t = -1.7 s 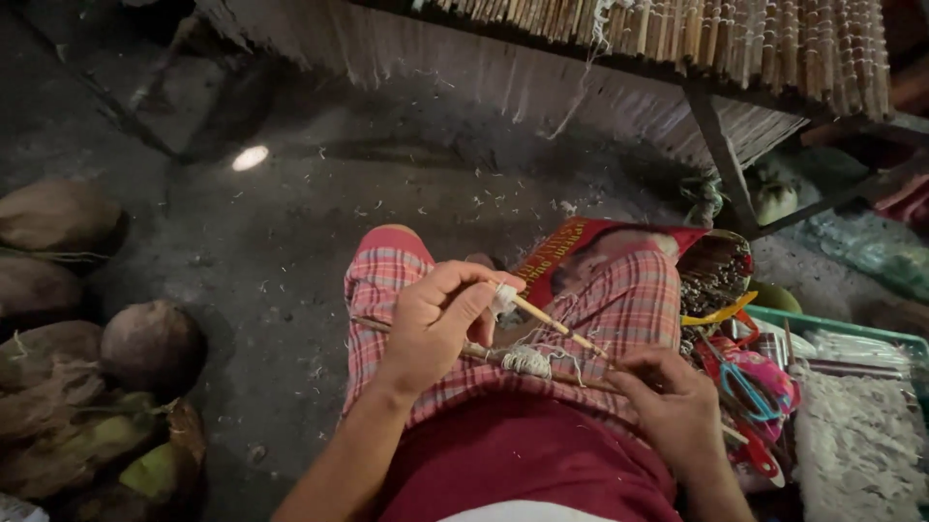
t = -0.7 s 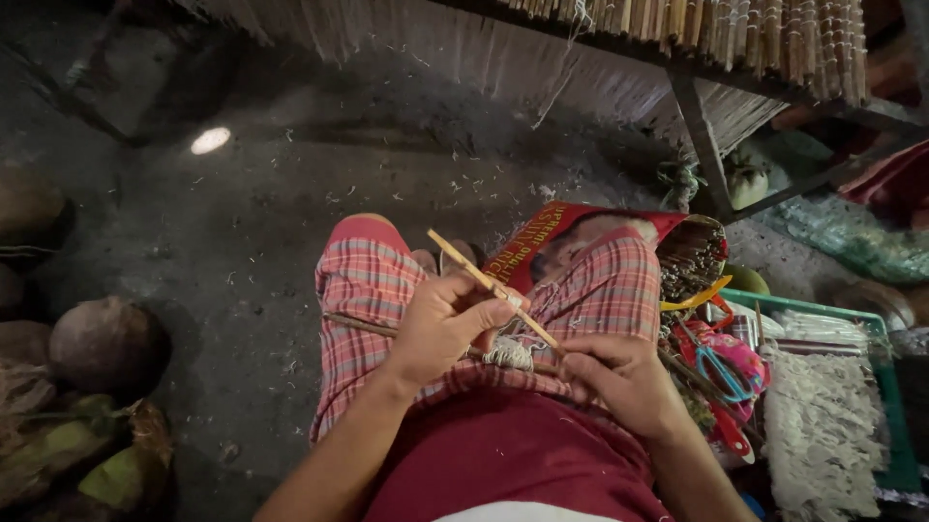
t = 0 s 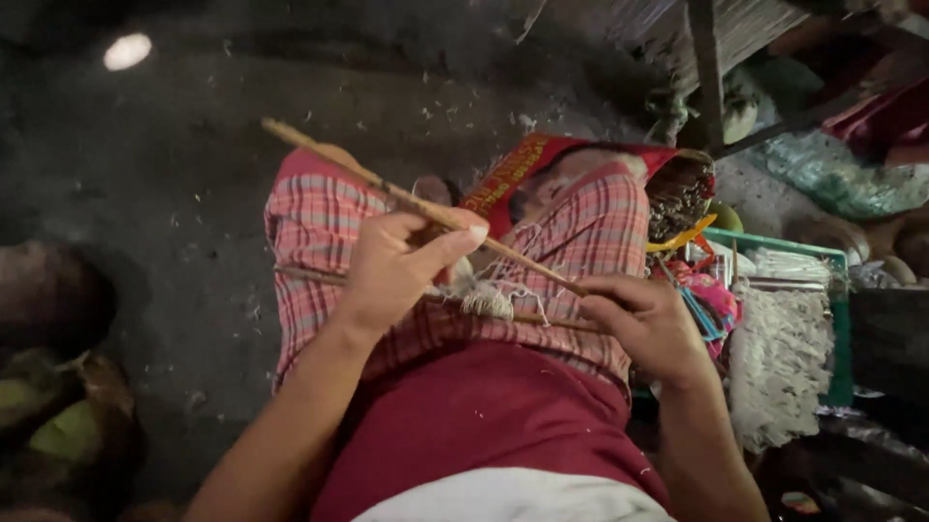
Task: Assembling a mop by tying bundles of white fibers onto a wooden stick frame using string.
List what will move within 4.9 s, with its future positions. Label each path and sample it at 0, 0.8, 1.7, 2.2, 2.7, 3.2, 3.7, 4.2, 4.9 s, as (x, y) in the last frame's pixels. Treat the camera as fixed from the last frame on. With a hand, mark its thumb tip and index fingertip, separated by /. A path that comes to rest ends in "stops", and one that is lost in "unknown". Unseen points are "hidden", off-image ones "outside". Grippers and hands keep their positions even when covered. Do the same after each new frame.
light bamboo stick: (493, 246) (517, 228) (528, 191) (523, 202) (525, 203) (534, 208) (534, 238) (500, 282) (489, 290)
dark brown stick: (479, 304) (464, 280) (468, 245) (468, 252) (468, 246) (472, 253) (477, 280) (473, 314) (473, 314)
white fiber bundle: (464, 258) (534, 265) (549, 257) (542, 258) (542, 255) (555, 269) (556, 288) (539, 294) (534, 300)
coiled white fiber bunch: (486, 302) (490, 286) (486, 261) (485, 266) (483, 265) (499, 275) (508, 297) (498, 315) (498, 315)
white fiber bundle: hidden hidden hidden (440, 250) (437, 246) (412, 245) (378, 242) (361, 236) (382, 255)
left hand: (490, 240)/(485, 246) (454, 281)/(426, 270) (460, 247)/(455, 209) (459, 265)/(454, 215) (453, 264)/(442, 211) (394, 208)/(372, 178) (295, 191)/(271, 166) (230, 198)/(253, 195) (295, 194)/(315, 201)
right hand: (572, 302)/(566, 286) (575, 303)/(576, 310) (570, 292)/(562, 293) (566, 295)/(559, 300) (563, 286)/(555, 292) (576, 309)/(573, 315) (582, 331)/(572, 332) (579, 346)/(569, 332) (562, 344)/(553, 314)

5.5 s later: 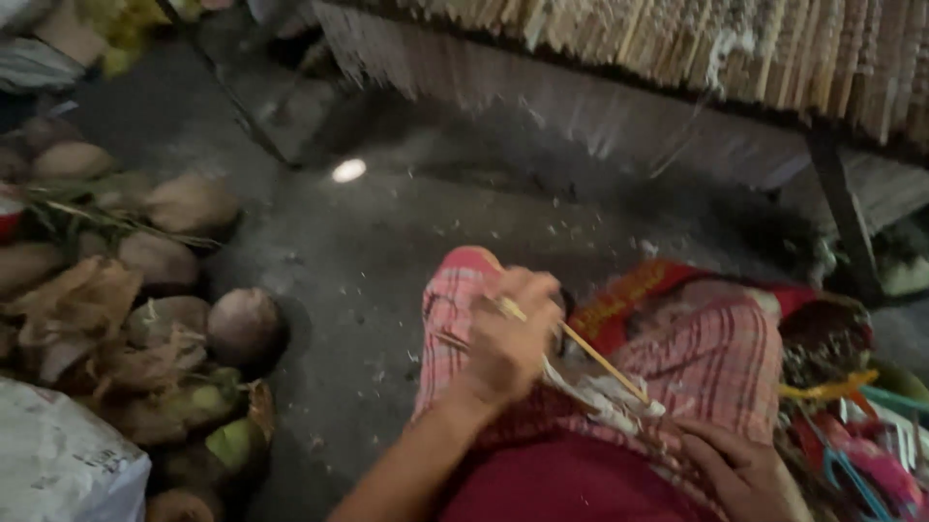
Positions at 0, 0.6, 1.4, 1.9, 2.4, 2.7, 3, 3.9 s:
light bamboo stick: (610, 368) (629, 359) (640, 272) outside (886, 178) (688, 191) (672, 189) (646, 267)
white fiber bundle: (636, 400) (646, 402) (659, 356) (820, 242) (789, 260) (651, 254) (645, 246) (655, 342)
white fiber bundle: (552, 370) (572, 336) hidden hidden hidden hidden hidden hidden
left hand: (546, 313)/(550, 317) (550, 282)/(562, 279) (697, 348)/(692, 334) (640, 318)/(627, 319) (606, 366)/(611, 369) (599, 367)/(608, 379) (594, 369)/(602, 376) (589, 399)/(592, 415)
right hand: (689, 441)/(673, 429) (698, 432)/(683, 423) (695, 352)/(698, 340) outside (900, 246)/(886, 249) (717, 242)/(718, 230) (700, 235)/(700, 223) (717, 340)/(719, 328)

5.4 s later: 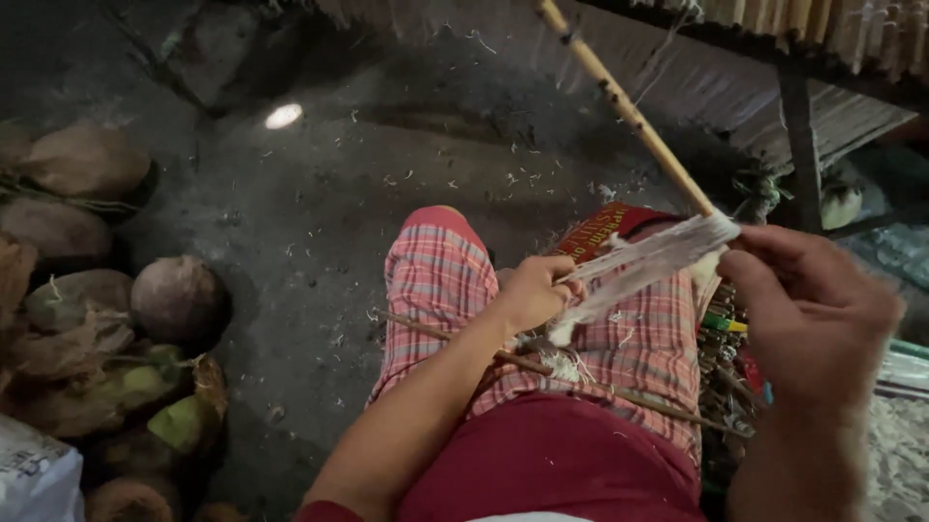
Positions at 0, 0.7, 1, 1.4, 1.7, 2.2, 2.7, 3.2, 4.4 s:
light bamboo stick: (675, 171) (613, 191) (565, 201) (839, 62) (630, 138) (522, 386) (517, 408) (552, 409) (486, 425)
white fiber bundle: (646, 265) (634, 265) (608, 265) (749, 173) (678, 216) (548, 314) (534, 288) (537, 322) (544, 344)
blue-handled scissors: (783, 395) (783, 395) (783, 395) (783, 395) (783, 395) (783, 395) (783, 395) (783, 395) (897, 427)
left hand: (571, 290)/(570, 292) (589, 254)/(601, 237) (601, 261)/(612, 252) (551, 276)/(562, 283) (594, 264)/(610, 290) (565, 245)/(574, 255) (541, 178)/(549, 191) (584, 252)/(576, 272) (616, 278)/(601, 301)
right hand: (730, 245)/(744, 224) (692, 274)/(687, 250) (648, 257)/(646, 232) (868, 140)/(886, 103) (721, 197)/(744, 211) (583, 395)/(584, 388) (579, 408)/(590, 415) (664, 360)/(669, 393) (864, 410)/(877, 392)

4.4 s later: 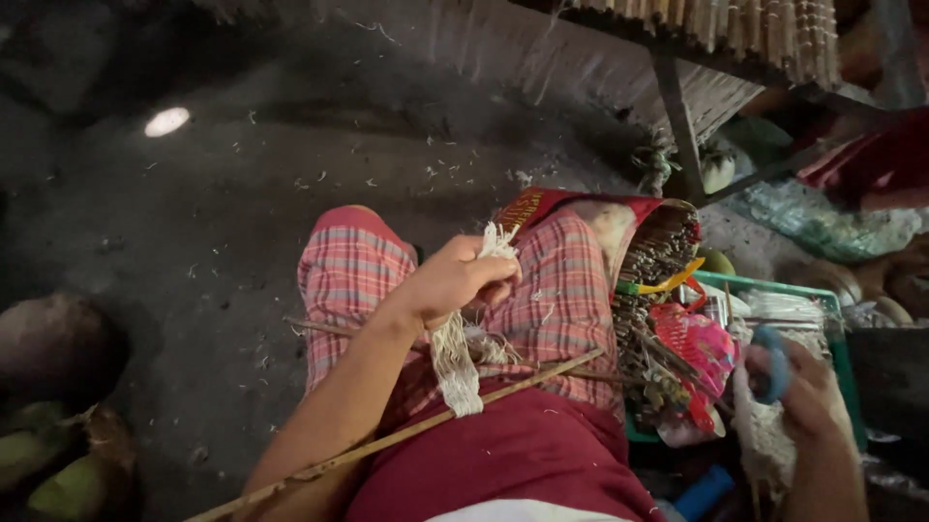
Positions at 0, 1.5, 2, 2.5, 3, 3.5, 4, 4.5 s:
light bamboo stick: (406, 432) (415, 426) (416, 427) (416, 421) (411, 421) (413, 413) (410, 418) (415, 421)
white fiber bundle: (456, 341) (459, 362) (456, 367) (460, 358) (458, 359) (464, 351) (461, 355) (460, 364)
blue-handled scissors: (769, 362) (570, 337) (570, 340) (570, 336) (580, 327) (556, 326) (562, 318) (580, 317)
left hand: (518, 267)/(505, 291) (532, 343)/(546, 286) (506, 359)/(529, 328) (522, 336)/(518, 342) (527, 305)/(516, 326) (524, 288)/(514, 307) (525, 309)/(518, 330) (521, 323)/(499, 336)
right hand: (743, 353)/(753, 335) (547, 389)/(556, 321) (545, 395)/(556, 324) (543, 393)/(552, 319) (544, 362)/(550, 302) (518, 362)/(531, 311) (525, 362)/(535, 306) (548, 352)/(560, 297)

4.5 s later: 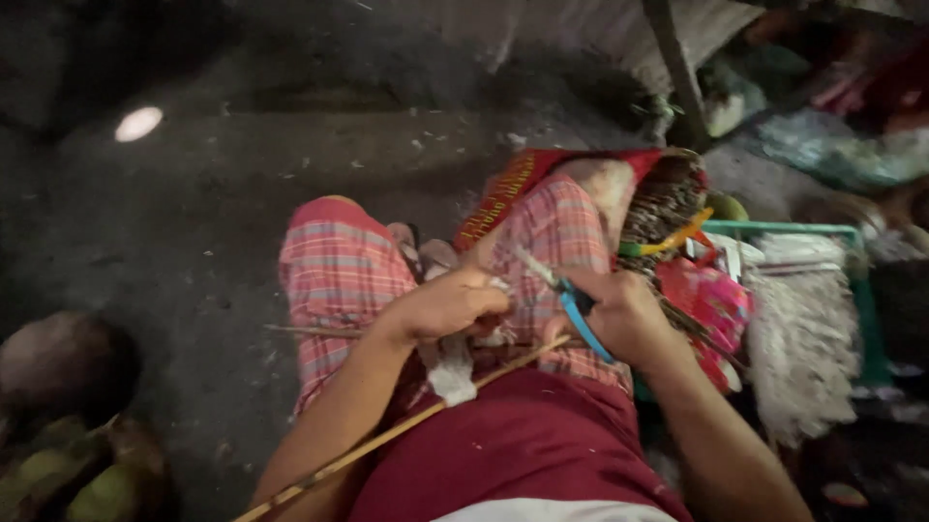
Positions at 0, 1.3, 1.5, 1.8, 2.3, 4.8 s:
light bamboo stick: (409, 423) (376, 432) (377, 444) (448, 263) (457, 246) (459, 301)
white fiber bundle: (450, 360) (460, 367) (449, 379) (454, 283) (442, 278) (392, 281)
blue-handled scissors: (569, 300) (671, 293) (681, 293) stops
left hand: (510, 309)/(488, 326) (528, 344)/(499, 344) (525, 353)/(507, 356) (416, 242)/(436, 236) (249, 205)/(250, 192) (468, 301)/(448, 309)
right hand: (540, 338)/(549, 279) (606, 293)/(604, 278) (531, 355)/(521, 327) (565, 294)/(553, 283) (591, 284)/(586, 268) unknown

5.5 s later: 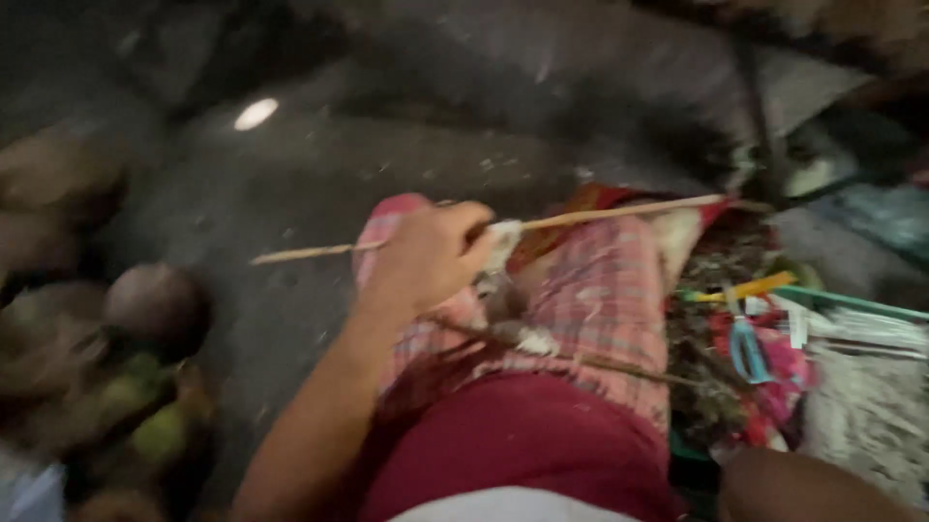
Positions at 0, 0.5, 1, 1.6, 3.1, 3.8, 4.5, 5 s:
light bamboo stick: (501, 229) (487, 218) (458, 220) (443, 238) (431, 250) (426, 254) (424, 253) (417, 258)
white fiber bundle: (496, 254) (493, 253) (493, 256) (516, 252) (493, 259) (492, 261) (479, 259) (484, 265)
left hand: (492, 241)/(491, 223) (490, 227)/(462, 222) (471, 233)/(446, 238) (498, 235)/(464, 242) (493, 232)/(452, 262) (485, 233)/(446, 269) (494, 232)/(437, 258) (488, 236)/(435, 262)

